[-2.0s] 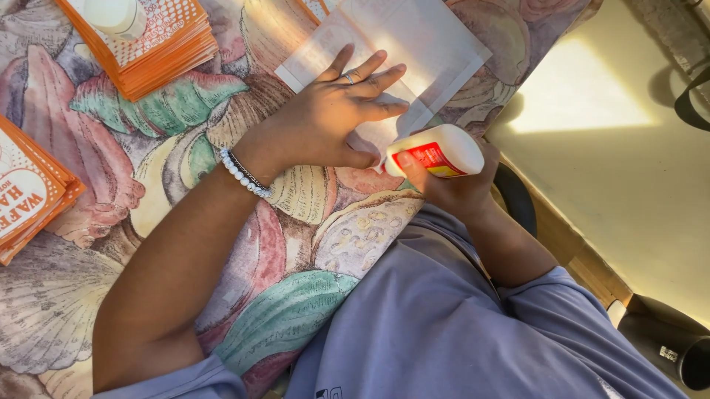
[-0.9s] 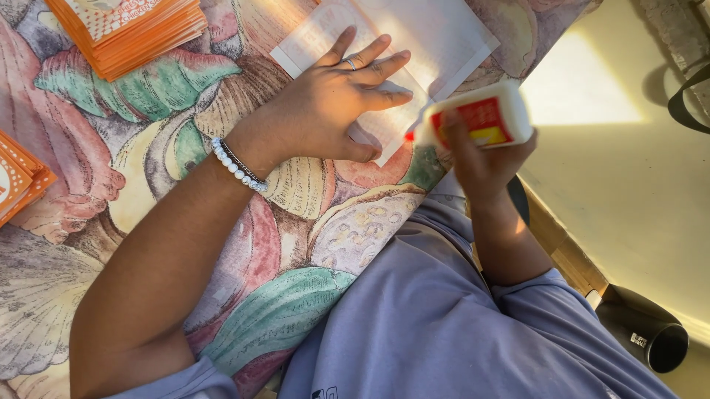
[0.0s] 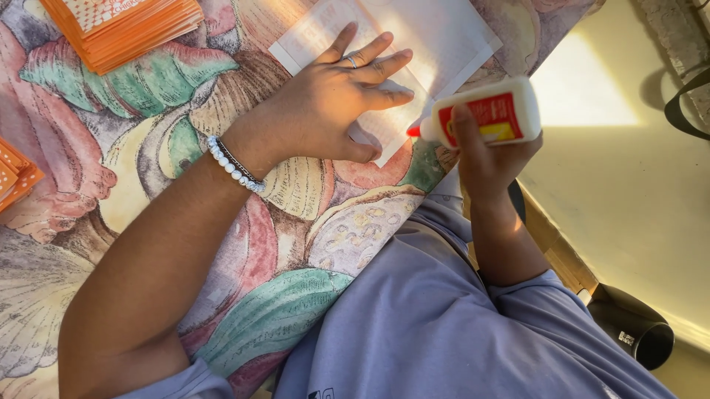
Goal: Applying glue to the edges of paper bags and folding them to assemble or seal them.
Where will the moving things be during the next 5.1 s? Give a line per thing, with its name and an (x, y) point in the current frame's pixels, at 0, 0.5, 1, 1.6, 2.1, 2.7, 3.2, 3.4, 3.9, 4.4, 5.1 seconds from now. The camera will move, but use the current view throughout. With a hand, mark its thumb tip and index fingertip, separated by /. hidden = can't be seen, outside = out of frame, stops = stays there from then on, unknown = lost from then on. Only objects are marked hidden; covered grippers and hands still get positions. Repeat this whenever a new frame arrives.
white glue bottle with red nozzle: (484, 115) (509, 105) (496, 113) (589, 108) (532, 137) (482, 139) (502, 128) (470, 156) (494, 127) (533, 93) (546, 84)
orange and white Waffle Haus paper bag: (387, 53) (389, 53) (388, 54) (379, 65) (386, 47) (378, 57) stops
left hand: (367, 157)/(409, 100) (366, 160)/(409, 100) (368, 158)/(410, 100) (381, 141)/(427, 92) (413, 125)/(439, 74) (394, 158)/(418, 109) stops
right hand: (467, 102)/(477, 95) (491, 93)/(496, 97) (484, 96)/(488, 94) (586, 93)/(583, 97) (503, 130)/(524, 119) (446, 133)/(465, 126) (470, 116)/(496, 119) (437, 143)/(461, 131) (465, 119)/(482, 111) (501, 83)/(527, 101) (521, 70)/(532, 86)

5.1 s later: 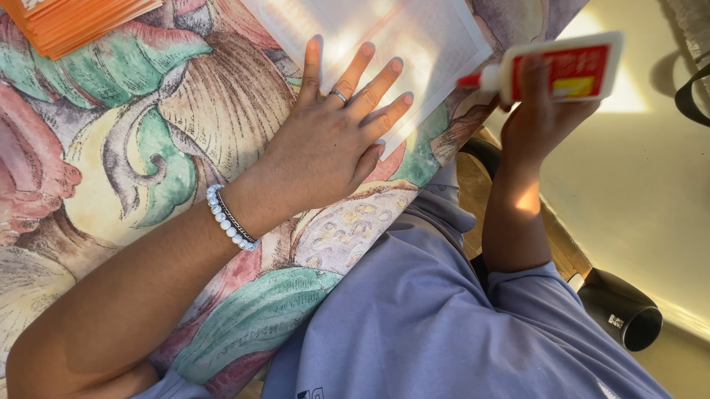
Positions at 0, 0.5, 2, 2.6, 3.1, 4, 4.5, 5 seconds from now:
white glue bottle with red nozzle: (551, 71) (570, 60) outside outside stops
orange and white Waffle Haus paper bag: (370, 37) (373, 37) (391, 61) (402, 49) (393, 142) (422, 81) (432, 113) (430, 151)
right hand: (525, 54)/(536, 72) (555, 41)/(554, 58) outside (455, 66)/outside (433, 81)/(438, 82) (468, 54)/outside (481, 91)/outside (505, 103)/outside

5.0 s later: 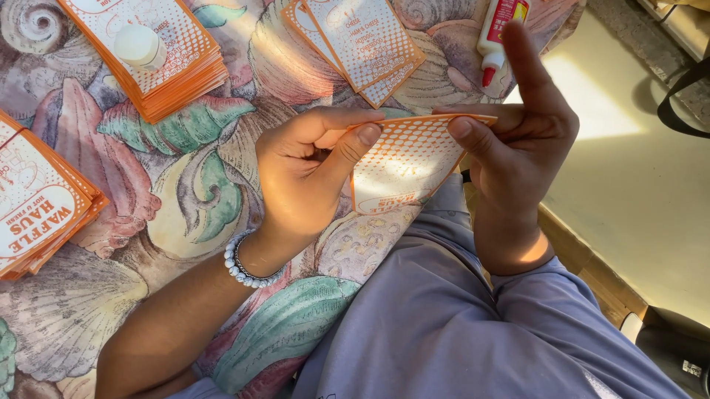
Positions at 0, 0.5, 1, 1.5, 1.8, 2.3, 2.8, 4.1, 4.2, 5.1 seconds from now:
orange and white Waffle Haus paper bag: (406, 157) (407, 160) (406, 169) (411, 146) (422, 155) (416, 132) (420, 130) (423, 122) (420, 126) (395, 173)
left hand: (372, 129)/(376, 116) (373, 132)/(376, 125) (377, 141)/(379, 128) (329, 113)/(337, 65) (380, 135)/(374, 147) (348, 111)/(348, 110) (348, 114)/(348, 112) (345, 105)/(347, 94) (346, 107)/(350, 97) (371, 205)/(371, 157)
right hand: (455, 118)/(527, 31) (447, 101)/(469, 57) (415, 129)/(446, 55) (444, 160)/(465, 51) (460, 175)/(449, 80) (470, 107)/(546, 26) (495, 92)/(565, 33) (503, 95)/(540, 57) (501, 93)/(541, 57) (431, 119)/(427, 111)

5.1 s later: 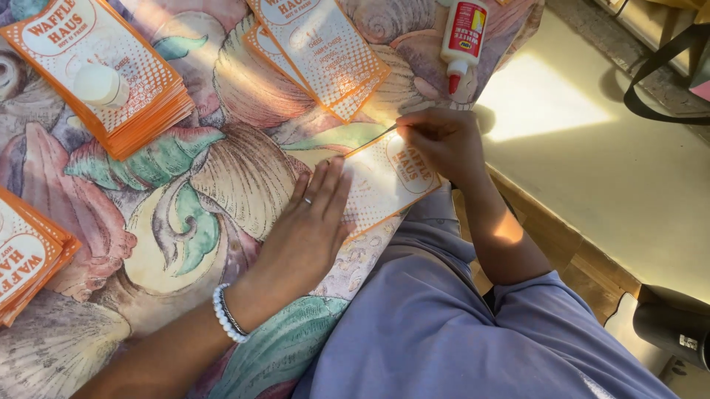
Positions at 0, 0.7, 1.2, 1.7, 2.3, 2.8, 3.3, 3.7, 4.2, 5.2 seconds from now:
orange and white Waffle Haus paper bag: (321, 49) (321, 49) (321, 49) (321, 49) (321, 49) (321, 49) (321, 49) (337, 56) (368, 85) (381, 89)
left hand: (354, 219)/(349, 171) (340, 227)/(326, 184) (336, 234)/(324, 187) (368, 248)/(335, 182) (347, 220)/(343, 180) (344, 219)/(345, 178) (346, 211)/(348, 174) (340, 127)/(321, 81) unknown
right hand: (406, 127)/(402, 120) (399, 165)/(379, 145) (368, 184)/(346, 158) (421, 203)/(464, 150) unknown

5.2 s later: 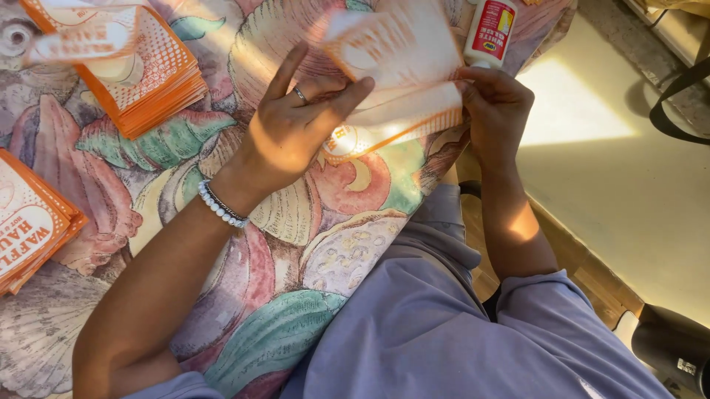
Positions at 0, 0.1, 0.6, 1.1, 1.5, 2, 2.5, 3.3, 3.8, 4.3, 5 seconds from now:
white glue bottle with red nozzle: (491, 31) (491, 31) (491, 31) (491, 31) (491, 31) (491, 31) (487, 44) (460, 136) (416, 161) (430, 143) (422, 150)
orange and white Waffle Haus paper bag: (394, 83) (394, 99) (374, 94) (363, 90) (358, 102) (367, 102) (370, 104) (355, 101) (353, 105) stops
left hand: (324, 100)/(355, 91) (321, 103)/(355, 95) (314, 106)/(317, 109) (326, 111)/(319, 110) (346, 132)/(340, 95) (358, 124)/(362, 79) (366, 126)/(379, 90) (368, 173)/(385, 115) (371, 176)/(395, 121) (368, 176)/(396, 123) (367, 171)/(395, 121)
right hand: (453, 82)/(460, 73) (451, 77)/(457, 66) (428, 72)/(433, 73) (418, 13)/(442, 16) (404, 33)/(432, 42) (400, 61)/(387, 39) (473, 35)/(496, 33) (452, 136)/(469, 113) (390, 189)/(404, 155) (407, 149)/(425, 135) (410, 145)/(425, 133)

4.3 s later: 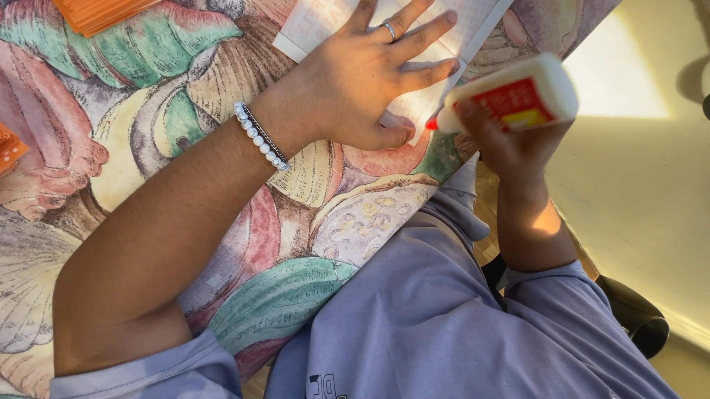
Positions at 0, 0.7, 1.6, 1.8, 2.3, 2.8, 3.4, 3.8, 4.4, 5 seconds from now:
white glue bottle with red nozzle: (509, 100) (497, 109) (504, 101) (548, 56) (565, 42) (523, 86) (551, 66) (568, 51) (637, 64) (495, 130)
orange and white Waffle Haus paper bag: (405, 35) (405, 35) (402, 34) (403, 35) (395, 45) (399, 33) (402, 35) (404, 33) (384, 35) (419, 49)
left hand: (401, 130)/(450, 66) (402, 124)/(450, 63) (400, 117)/(449, 60) (403, 122)/(453, 60) (403, 123)/(454, 58) (396, 123)/(450, 59) (402, 122)/(454, 61) (400, 122)/(455, 60) (452, 90)/(454, 5) (428, 69)/(428, 1)
right hand: (457, 102)/(484, 87) (464, 98)/(487, 84) (473, 86)/(499, 86) (499, 59)/(538, 34) (526, 37)/(563, 43) (490, 72)/(514, 49) (506, 63)/(525, 71) (525, 47)/(550, 55) (623, 46)/(630, 49) (456, 121)/(485, 113)

